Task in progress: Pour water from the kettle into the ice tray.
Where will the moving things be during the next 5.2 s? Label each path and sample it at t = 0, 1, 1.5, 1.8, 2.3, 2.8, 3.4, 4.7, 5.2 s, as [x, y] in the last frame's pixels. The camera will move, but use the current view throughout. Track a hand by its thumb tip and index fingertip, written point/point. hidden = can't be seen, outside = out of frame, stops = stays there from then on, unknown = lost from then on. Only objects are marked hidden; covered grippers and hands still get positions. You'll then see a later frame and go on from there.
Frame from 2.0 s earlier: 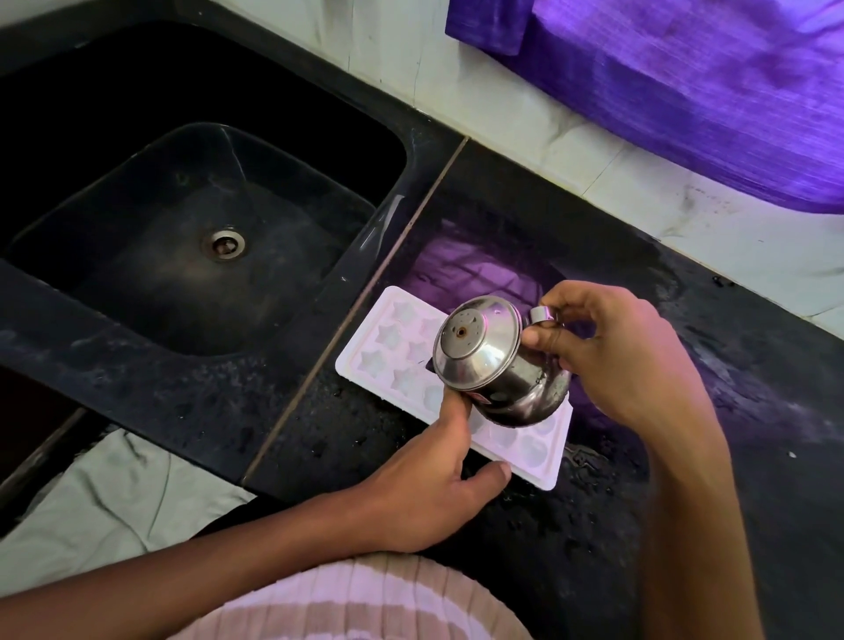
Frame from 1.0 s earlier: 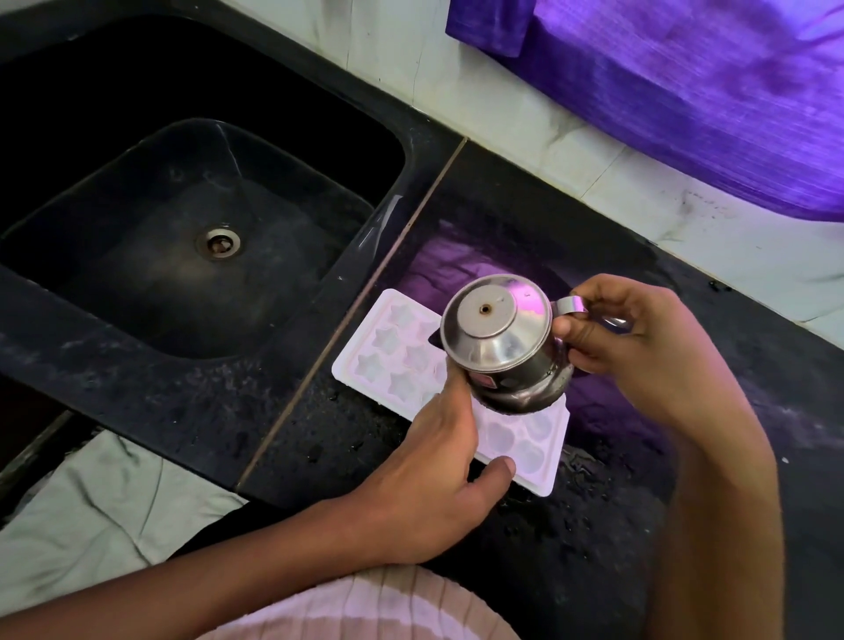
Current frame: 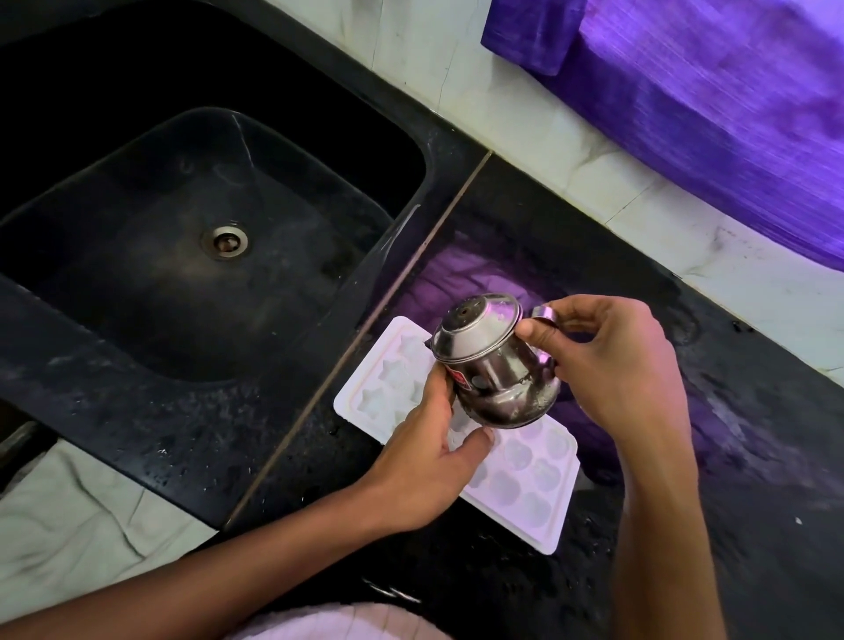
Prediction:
small steel kettle: [494, 362] [497, 361] [488, 374] [486, 376] [493, 381] [493, 377] [472, 400] [479, 402] [485, 382]
left hand: [501, 433]/[489, 350] [498, 435]/[478, 343] [495, 461]/[463, 354] [496, 462]/[463, 360] [504, 467]/[472, 357] [506, 468]/[465, 339] [500, 497]/[442, 369] [510, 505]/[454, 376] [524, 491]/[459, 347]
right hand: [511, 320]/[523, 322] [525, 325]/[529, 324] [511, 338]/[515, 331] [505, 339]/[511, 326] [515, 343]/[519, 327] [530, 345]/[534, 332] [509, 353]/[490, 349] [509, 355]/[488, 349] [541, 341]/[524, 333]

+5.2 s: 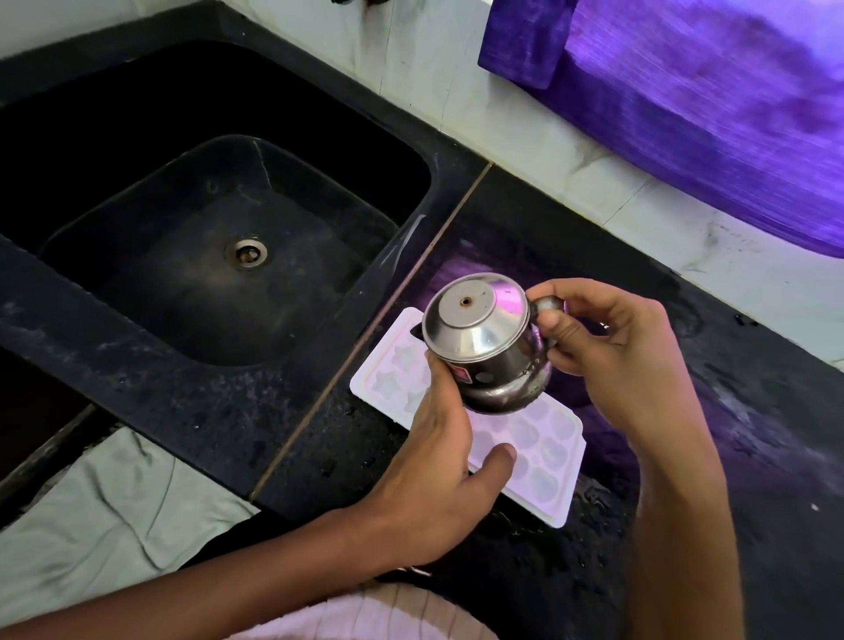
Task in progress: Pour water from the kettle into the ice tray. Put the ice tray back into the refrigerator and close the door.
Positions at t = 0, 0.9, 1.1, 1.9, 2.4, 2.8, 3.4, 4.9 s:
small steel kettle: [487, 342] [533, 205] [531, 206] [521, 215] [521, 215] [521, 215] [521, 215] hidden
white ice tray: [468, 414] [468, 414] [468, 414] [468, 414] [468, 414] [474, 407] [473, 411] outside
left hand: [526, 442]/[462, 310] [519, 207]/[516, 192] [519, 210]/[516, 194] [483, 223]/[478, 206] [408, 307]/[403, 279] [381, 347]/[382, 317] [358, 368]/[378, 350] unknown
right hand: [537, 308]/[521, 298] [562, 225]/[567, 210] [558, 227]/[564, 212] [565, 274]/[589, 245] [614, 419]/[625, 401] [579, 459]/[590, 437] [580, 481]/[574, 465] outside

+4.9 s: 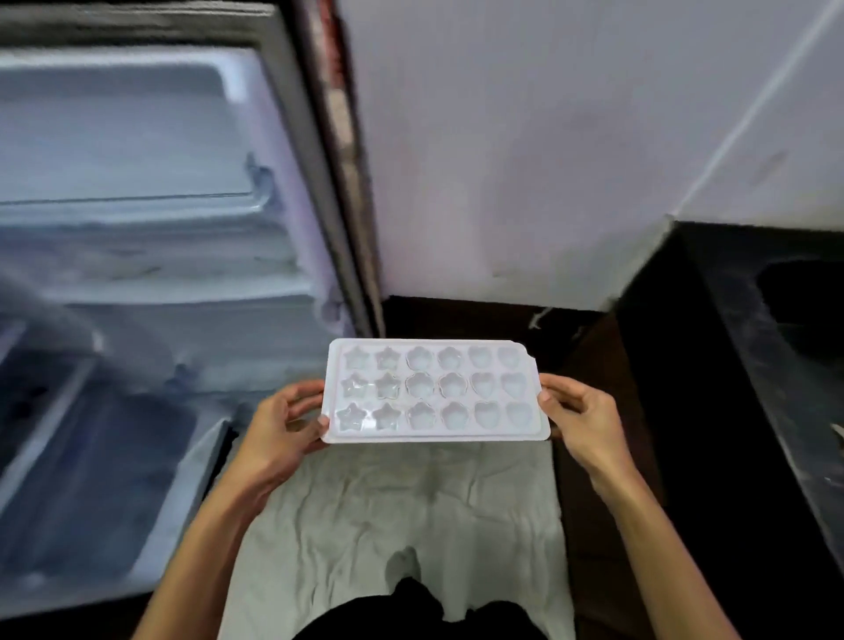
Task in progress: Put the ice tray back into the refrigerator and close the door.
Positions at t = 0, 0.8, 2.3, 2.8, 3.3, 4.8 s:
white ice tray: [435, 389] [130, 458] outside outside outside outside
left hand: [328, 416]/[334, 389] [30, 600]/[6, 575] outside outside outside [121, 265]/[72, 247]
right hand: [539, 392]/[532, 377] [218, 371]/[201, 366] outside outside outside [203, 199]/[165, 180]

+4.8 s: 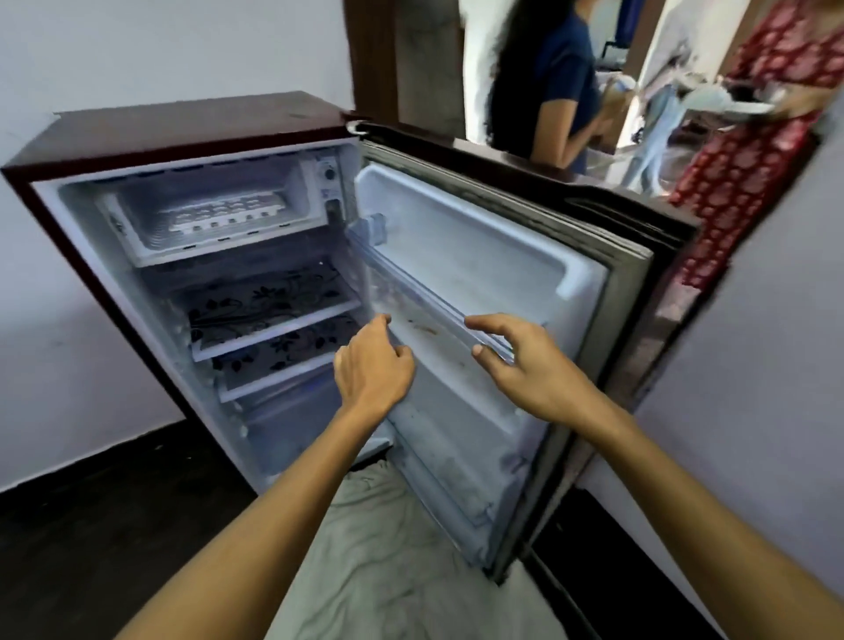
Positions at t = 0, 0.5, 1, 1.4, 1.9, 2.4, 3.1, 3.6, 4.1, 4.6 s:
maroon refrigerator door: [481, 337] [481, 337] [443, 325] [421, 328] [344, 354] [333, 339] [337, 300] [337, 295] [331, 294] [337, 289]
left hand: [397, 342]/[387, 313] [506, 411]/[484, 366] [534, 435]/[511, 387] [511, 469]/[485, 422] [398, 481]/[376, 453] [276, 515]/[260, 476] [166, 439]/[139, 408] [173, 384]/[167, 378] [162, 368]/[156, 361] [160, 367]/[156, 360]
right hand: [471, 342]/[461, 313] [639, 398]/[631, 361] [619, 394]/[633, 340] [591, 422]/[585, 375] [453, 480]/[431, 434] [332, 451]/[339, 412] [176, 397]/[174, 380] [152, 361]/[151, 353] [141, 340]/[130, 335] [139, 340]/[131, 334]

